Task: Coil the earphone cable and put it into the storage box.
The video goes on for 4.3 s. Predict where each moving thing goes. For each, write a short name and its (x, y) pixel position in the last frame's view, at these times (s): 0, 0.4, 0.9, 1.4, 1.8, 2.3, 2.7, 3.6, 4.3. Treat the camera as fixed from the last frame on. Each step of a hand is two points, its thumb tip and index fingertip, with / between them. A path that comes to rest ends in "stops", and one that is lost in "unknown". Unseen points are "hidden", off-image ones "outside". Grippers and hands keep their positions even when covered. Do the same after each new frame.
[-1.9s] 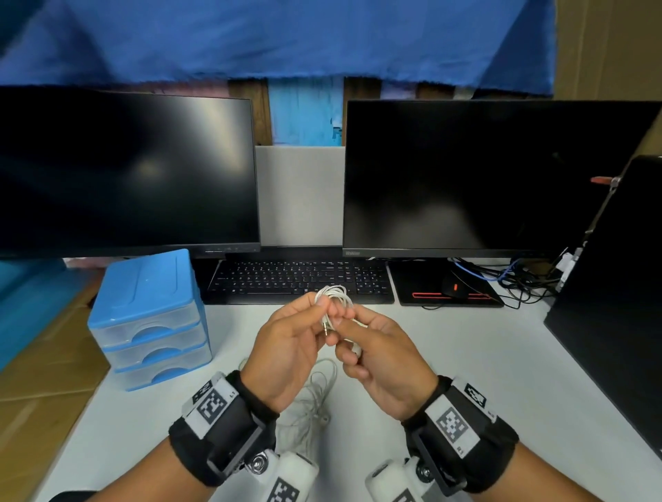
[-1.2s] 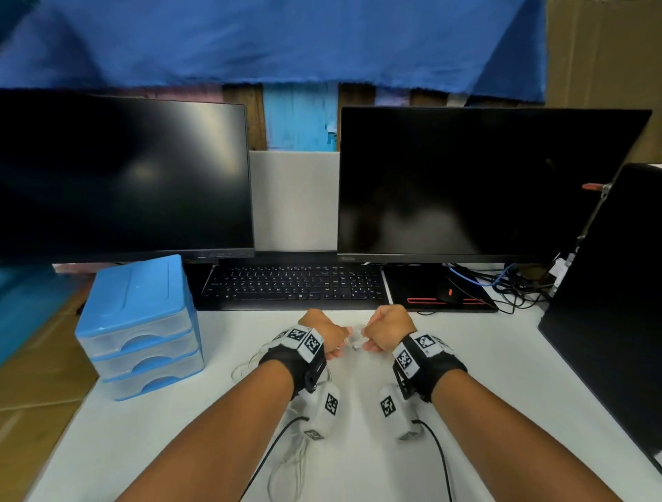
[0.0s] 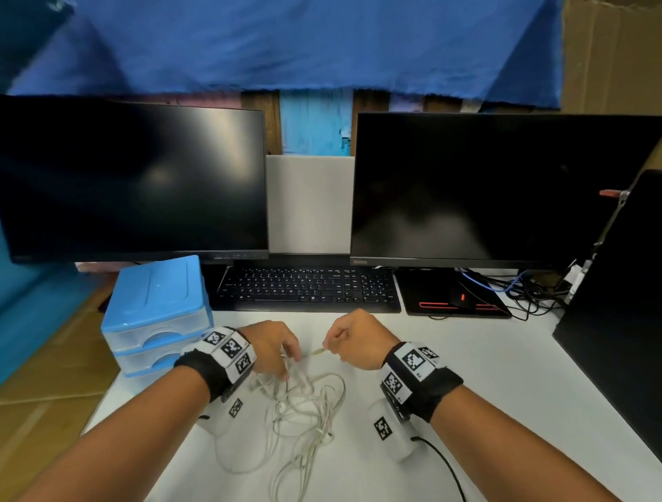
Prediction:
white wired earphones: (310, 409) (305, 406) (274, 354) (306, 372) (312, 369) (272, 344) (294, 305) (252, 330) (304, 320)
off-white wired earphones: (284, 409) (278, 411) (267, 375) (297, 405) (307, 397) (259, 380) (260, 352) (232, 336) (218, 325)
left hand: (287, 373)/(300, 363) (279, 322)/(286, 327) (277, 281)/(278, 282) (298, 312)/(298, 323) (303, 291)/(313, 313) (288, 267)/(272, 299) (297, 301)/(298, 308) (266, 270)/(280, 267) (260, 268)/(263, 295)
right hand: (328, 340)/(326, 349) (309, 369)/(302, 364) (273, 330)/(271, 323) (326, 325)/(319, 335) (303, 312)/(307, 304) (305, 262)/(309, 280) (324, 231)/(309, 246) (293, 251)/(308, 259) (308, 256)/(295, 290)

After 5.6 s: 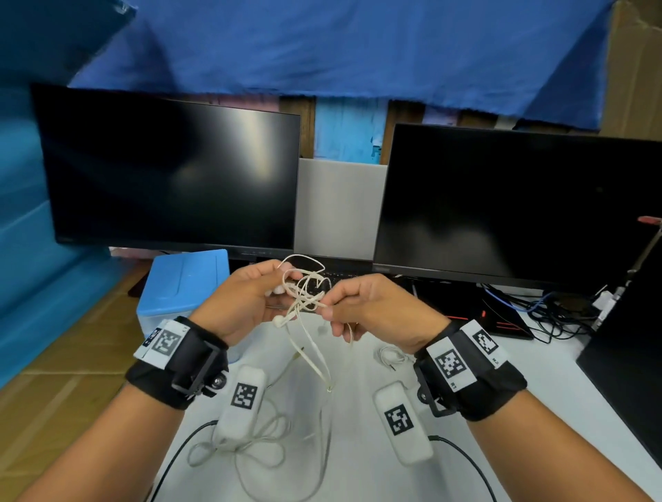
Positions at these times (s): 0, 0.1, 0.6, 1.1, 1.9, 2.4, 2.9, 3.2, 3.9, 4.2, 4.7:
white wired earphones: (304, 298) (301, 298) (313, 291) (319, 302) (314, 277) (339, 287) (332, 298) (337, 285) (334, 293) (326, 293) (318, 288)
off-white wired earphones: (300, 362) (299, 362) (305, 364) (315, 364) (306, 334) (328, 381) (324, 381) (319, 382) (306, 382) (305, 381) (301, 367)
left hand: (288, 268)/(302, 278) (292, 263)/(311, 281) (298, 291)/(297, 285) (309, 277)/(315, 278) (279, 250)/(281, 262) (280, 259)/(286, 246) (316, 283)/(322, 266) (269, 239)/(267, 231) (283, 263)/(286, 253) (279, 279)/(268, 310) (303, 269)/(310, 276)
right hand: (320, 311)/(321, 315) (314, 304)/(323, 313) (325, 281)/(324, 290) (325, 275)/(324, 287) (341, 251)/(344, 255) (335, 251)/(331, 268) (326, 262)/(324, 280) (337, 236)/(334, 276) (342, 241)/(331, 288) (329, 241)/(321, 282) (333, 238)/(319, 276)

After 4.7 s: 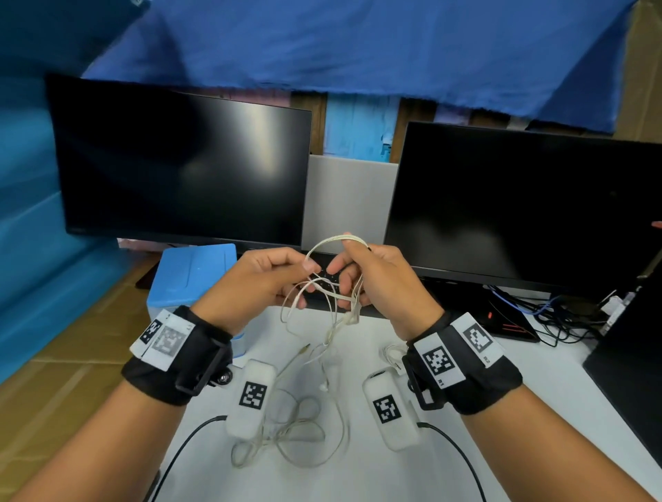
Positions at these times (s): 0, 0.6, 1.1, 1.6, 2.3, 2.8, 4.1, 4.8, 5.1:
white wired earphones: (329, 285) (333, 286) (333, 302) (330, 285) (361, 168) (411, 201) (337, 460) (356, 366) (332, 313)
off-white wired earphones: (310, 362) (319, 364) (326, 369) (309, 332) (280, 303) (274, 306) (291, 353) (282, 362) (276, 352)
left hand: (314, 265)/(321, 272) (323, 282)/(310, 284) (324, 273)/(337, 286) (326, 278)/(348, 269) (260, 269)/(298, 267) (298, 286)/(300, 272) (311, 322)/(312, 326) (324, 325)/(323, 340) (290, 259)/(298, 283)
right hand: (345, 235)/(329, 272) (348, 256)/(346, 277) (322, 286)/(319, 273) (333, 241)/(332, 261) (436, 111)/(403, 142) (471, 84)/(418, 122) (307, 422)/(342, 418) (343, 324)/(346, 330) (335, 317)/(350, 330)

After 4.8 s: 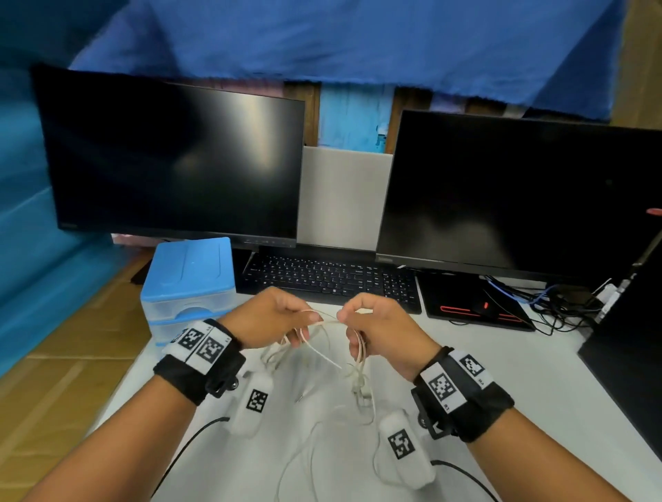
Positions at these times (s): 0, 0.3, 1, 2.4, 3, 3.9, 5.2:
white wired earphones: (352, 357) (327, 305) (330, 325) (343, 252) (357, 257) (300, 227) (307, 269)
off-white wired earphones: (277, 354) (272, 345) (290, 388) (260, 369) (265, 357) (227, 401) (340, 422)
left hand: (320, 317)/(318, 332) (284, 251)/(292, 275) (317, 316)/(323, 289) (245, 250)/(275, 265) (289, 296)/(297, 255) (203, 197)/(212, 212) (287, 219)/(279, 251)
right hand: (339, 316)/(341, 321) (330, 309)/(345, 322) (310, 269)/(303, 285) (371, 246)/(362, 255) (416, 208)/(406, 218) (375, 293)/(408, 310) (331, 270)/(328, 292)

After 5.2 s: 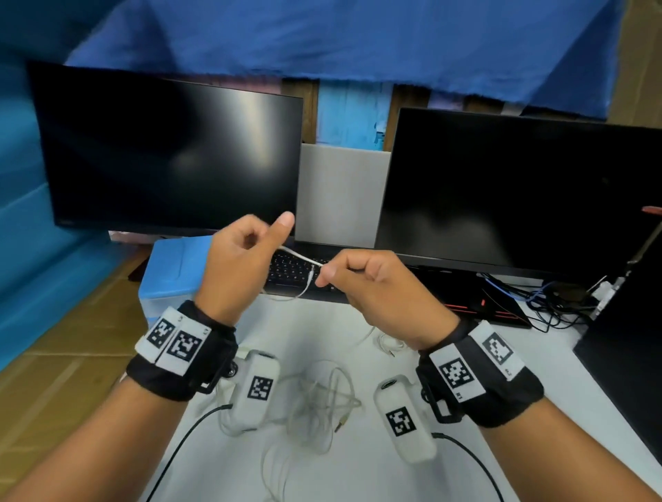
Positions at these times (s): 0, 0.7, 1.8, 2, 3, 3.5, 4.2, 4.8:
white wired earphones: (305, 265) (339, 245) (309, 263) (321, 267) (313, 262) (303, 260) (313, 262) (298, 260)
left hand: (285, 215)/(277, 247) (293, 232)/(299, 259) (314, 255)/(328, 268) (320, 250)/(341, 264) (312, 253)/(333, 257) (301, 249)/(323, 249) (310, 256)/(330, 259) (298, 250)/(317, 256)
right hand: (329, 266)/(325, 288) (367, 260)/(367, 218) (329, 239)/(319, 256) (342, 241)/(333, 257) (319, 269)/(312, 294) (302, 325)/(296, 347) (324, 263)/(316, 289) (305, 291)/(295, 309)

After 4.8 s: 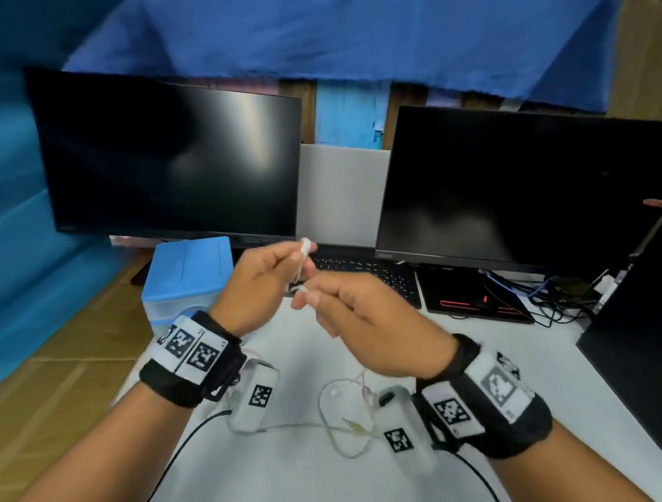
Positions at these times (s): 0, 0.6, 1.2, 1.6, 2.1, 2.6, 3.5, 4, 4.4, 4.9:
white wired earphones: (301, 261) (304, 246) (324, 266) (296, 248) (345, 272) (330, 275) (327, 276) (352, 277) (350, 291) (392, 350)
left hand: (300, 250)/(319, 256) (293, 229)/(319, 217) (317, 249)/(340, 254) (287, 232)/(303, 224) (332, 250)/(362, 270) (320, 238)/(336, 267) (321, 244)/(343, 263) (339, 266)/(352, 276) (334, 269)/(348, 278) (390, 337)/(388, 336)
right hand: (309, 291)/(299, 310) (334, 284)/(321, 297) (393, 188)/(379, 200) (298, 338)/(307, 354) (364, 234)/(355, 241) (336, 262)/(329, 268) (346, 264)/(337, 266) (321, 298)/(345, 273) (360, 291)/(347, 276) (402, 342)/(402, 338)

